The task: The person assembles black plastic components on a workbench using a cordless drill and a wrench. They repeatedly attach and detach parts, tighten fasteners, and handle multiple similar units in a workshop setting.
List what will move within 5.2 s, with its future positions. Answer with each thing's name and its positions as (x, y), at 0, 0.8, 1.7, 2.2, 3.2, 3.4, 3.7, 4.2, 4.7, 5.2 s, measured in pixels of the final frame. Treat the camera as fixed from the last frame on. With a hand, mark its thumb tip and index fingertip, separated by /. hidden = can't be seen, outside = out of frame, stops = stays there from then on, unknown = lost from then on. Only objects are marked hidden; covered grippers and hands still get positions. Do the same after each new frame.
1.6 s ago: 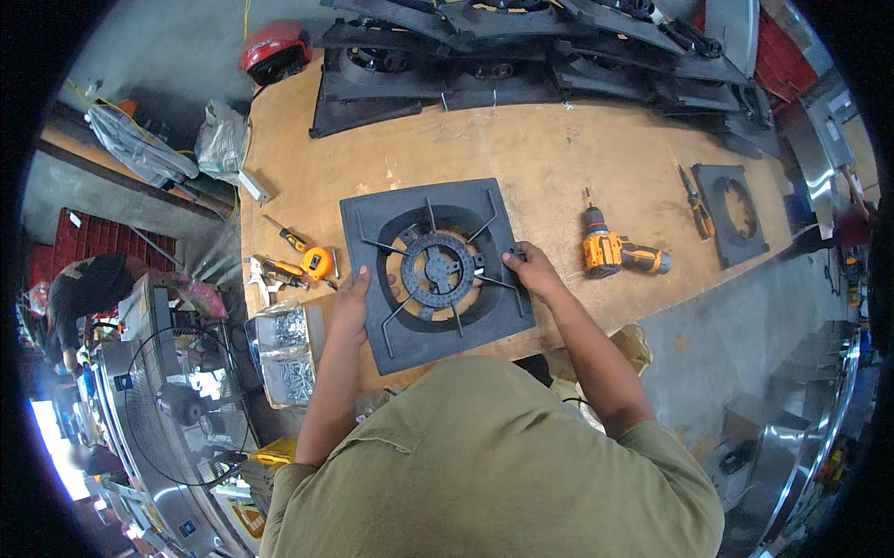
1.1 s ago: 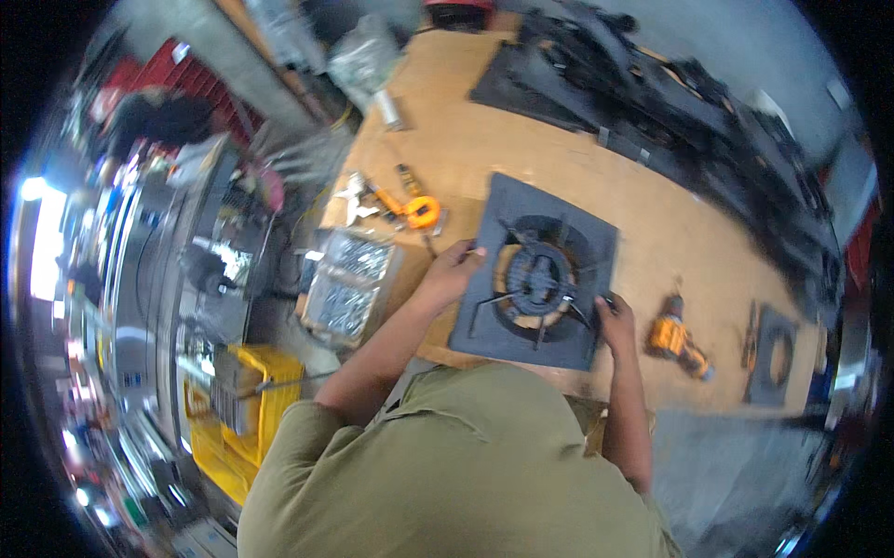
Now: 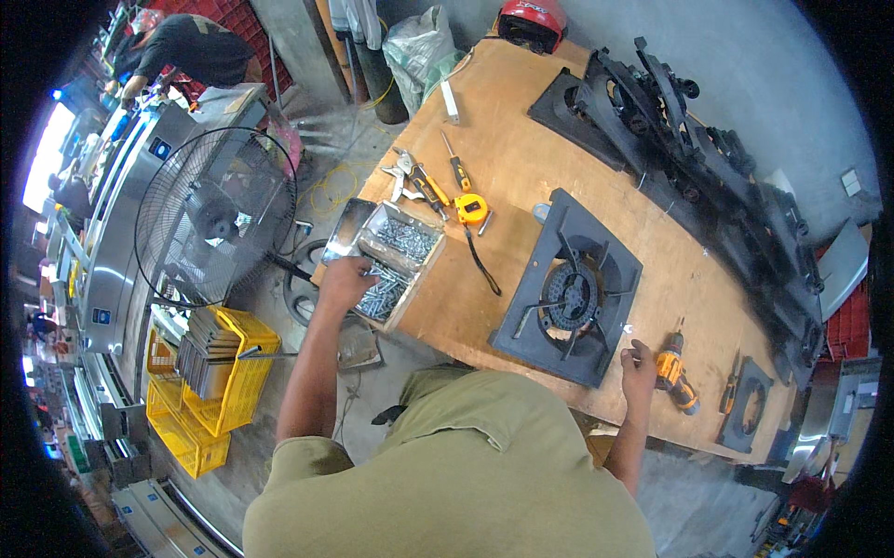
silver bolt: hidden (435, 303) (571, 250) (567, 254) (575, 256) stops
silver bolt: hidden hidden hidden hidden (520, 327) (569, 319) (546, 325) stops
silver bolt: hidden hidden hidden hidden (509, 312) (489, 283) (460, 282) (470, 293) (529, 337) (597, 317)
left hand: (378, 280)/(368, 269) (443, 315)/(439, 301) (376, 281)/(376, 278) (381, 285)/(382, 284) (519, 319)/(525, 321) (500, 288)/(503, 293) (467, 279)/(469, 294) (475, 293)/(475, 304) (527, 346)/(527, 334) (494, 309)/(492, 287)
right hand: (623, 353)/(633, 341) (443, 311)/(446, 304) (570, 258)/(574, 251) (566, 256)/(571, 252) (526, 338)/(530, 326) (567, 330)/(575, 323) (547, 334)/(555, 325) (547, 325)/(558, 319) (538, 348)/(544, 337) (601, 322)/(607, 318)

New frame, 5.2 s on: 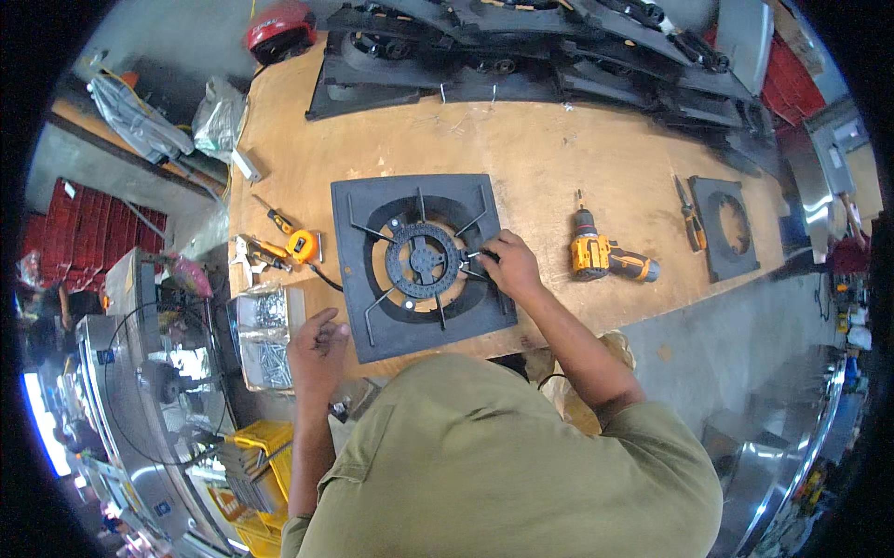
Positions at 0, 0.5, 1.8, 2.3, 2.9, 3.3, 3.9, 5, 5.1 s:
orange cordless drill: (591, 254) (591, 254) (591, 254) (591, 254) (591, 254) hidden hidden (474, 291) (470, 289)
left hand: (346, 330)/(334, 312) (339, 350)/(329, 343) (288, 292)/(288, 292) (289, 294)/(290, 294) (284, 298)/(284, 297) (332, 304)/(325, 303) (366, 300)/(360, 299) unknown
right hand: (481, 257)/(486, 249) (469, 258)/(471, 250) (503, 237)/(500, 227) (498, 231)/(494, 224) (499, 228)/(494, 222) (533, 221)/(529, 207) (502, 234)/(500, 209) (495, 325)/(489, 300) (495, 322)/(490, 296)

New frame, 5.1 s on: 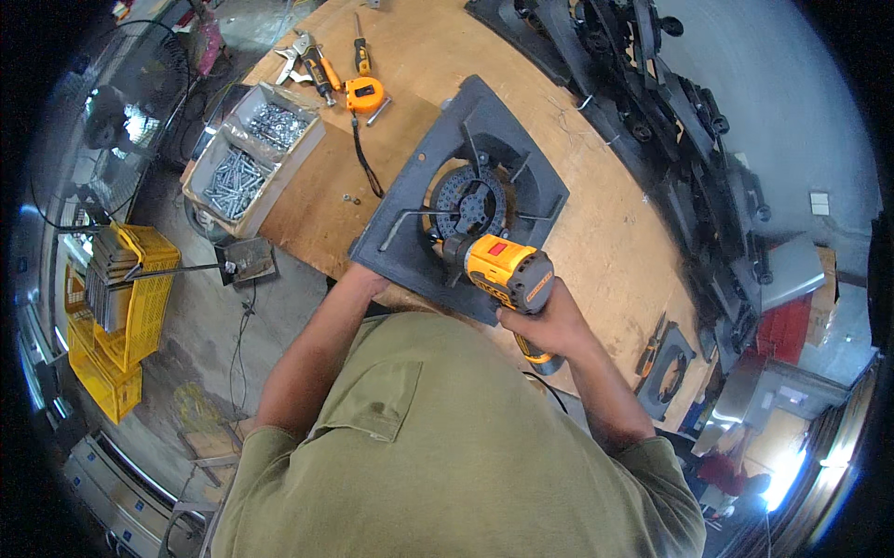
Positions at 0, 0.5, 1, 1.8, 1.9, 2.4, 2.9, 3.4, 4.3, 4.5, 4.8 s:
orange cordless drill: (507, 273) (518, 260) (492, 274) (510, 261) (512, 247) (502, 248) (508, 230) (509, 234) (504, 243) (506, 241) (512, 247)
right hand: (500, 316)/(504, 289) (508, 311)/(511, 272) (496, 316)/(500, 277) (504, 308)/(506, 269) (509, 298)/(506, 261) (515, 295)/(503, 275) (509, 281)/(506, 251) (506, 285)/(503, 251) (510, 291)/(506, 265) (508, 291)/(505, 267) (508, 292)/(506, 257)

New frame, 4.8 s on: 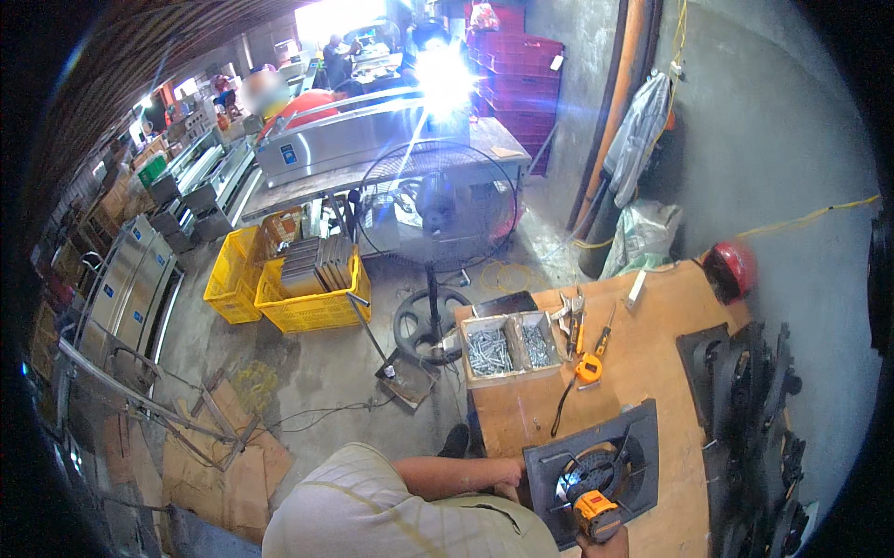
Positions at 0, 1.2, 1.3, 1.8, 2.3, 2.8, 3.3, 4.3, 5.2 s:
orange cordless drill: (596, 516) (581, 521) (583, 522) (638, 513) (652, 502) (647, 505) (640, 509) (650, 505) (653, 499)
right hand: (576, 535)/(591, 516) (571, 543)/(582, 520) (577, 542)/(586, 521) (619, 535)/(629, 520) (629, 520)/(642, 501) (622, 522)/(636, 504) (627, 526)/(641, 509) (628, 522)/(645, 500) (636, 515)/(649, 497)

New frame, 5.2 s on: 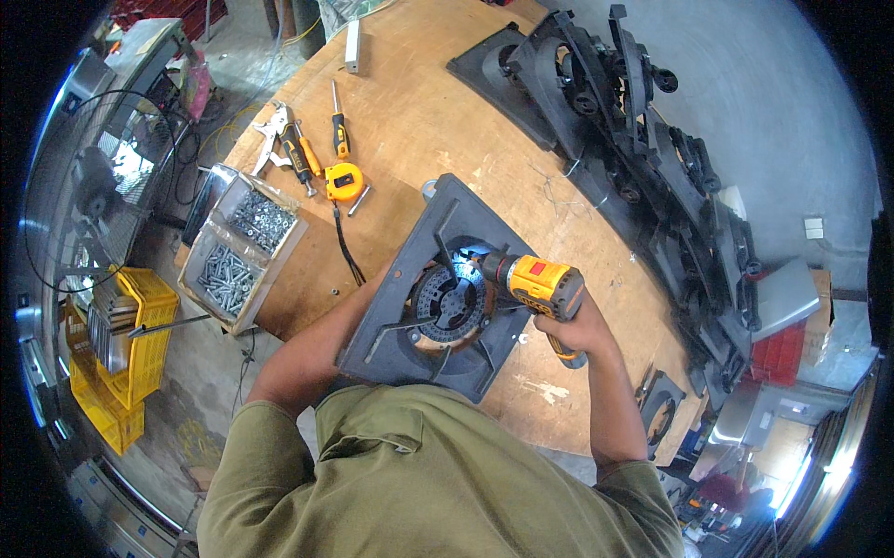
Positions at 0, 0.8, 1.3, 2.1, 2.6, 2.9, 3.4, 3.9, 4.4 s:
orange cordless drill: (545, 287) (539, 285) (538, 290) (535, 291) (535, 276) (546, 305) (498, 413) (481, 389) (471, 397)
left hand: (449, 237)/(481, 267) (430, 188)/(449, 213) (461, 218)/(449, 229) (454, 227)/(449, 241) (457, 226)/(453, 237) (425, 244)/(416, 237) (372, 313)/(394, 310) (396, 301)/(425, 306) (392, 283)/(416, 305)
right hand: (537, 321)/(538, 284) (535, 321)/(535, 290) (540, 314)/(530, 279) (553, 296)/(531, 266) (553, 287)/(533, 261) (571, 311)/(551, 276) (490, 431)/(497, 395) (479, 408)/(483, 377) (497, 391)/(475, 351)

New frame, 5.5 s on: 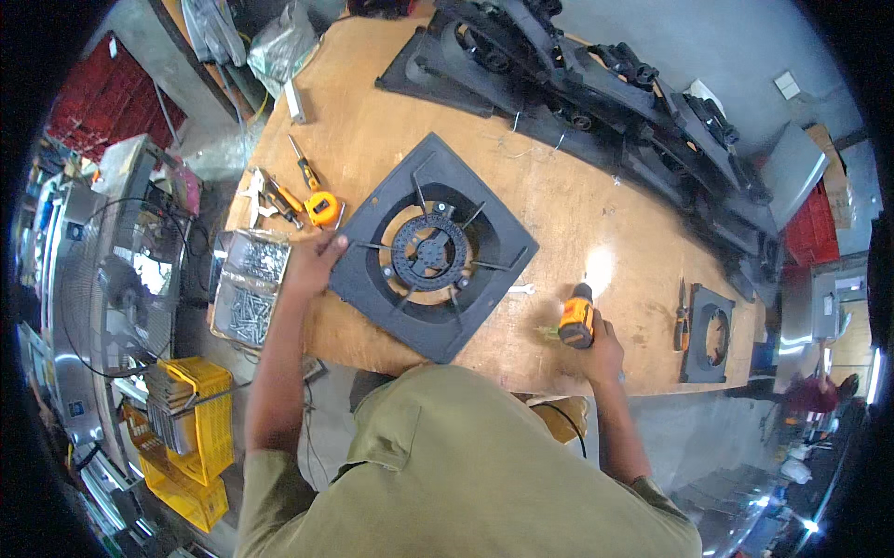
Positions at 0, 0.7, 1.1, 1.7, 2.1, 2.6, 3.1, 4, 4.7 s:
black square stove top with burner: (430, 251) (414, 232) (429, 257) (417, 266) (417, 266) hidden hidden hidden hidden
orange cordless drill: (577, 319) (576, 320) (576, 320) (576, 320) (576, 316) (471, 279) (423, 255) (420, 245) (423, 239)
left hand: (346, 238)/(339, 235) (356, 300)/(347, 283) (334, 222)/(331, 219) (340, 299)/(343, 294) (371, 273)/(374, 268) unknown
right hand: (576, 344)/(596, 308) (495, 254)/(504, 238) (475, 325)/(475, 310) (499, 345)/(502, 327) (583, 344)/(600, 309) (473, 324)/(490, 300) (431, 301)/(450, 279) (458, 277)/(445, 249) (454, 276)/(445, 246)

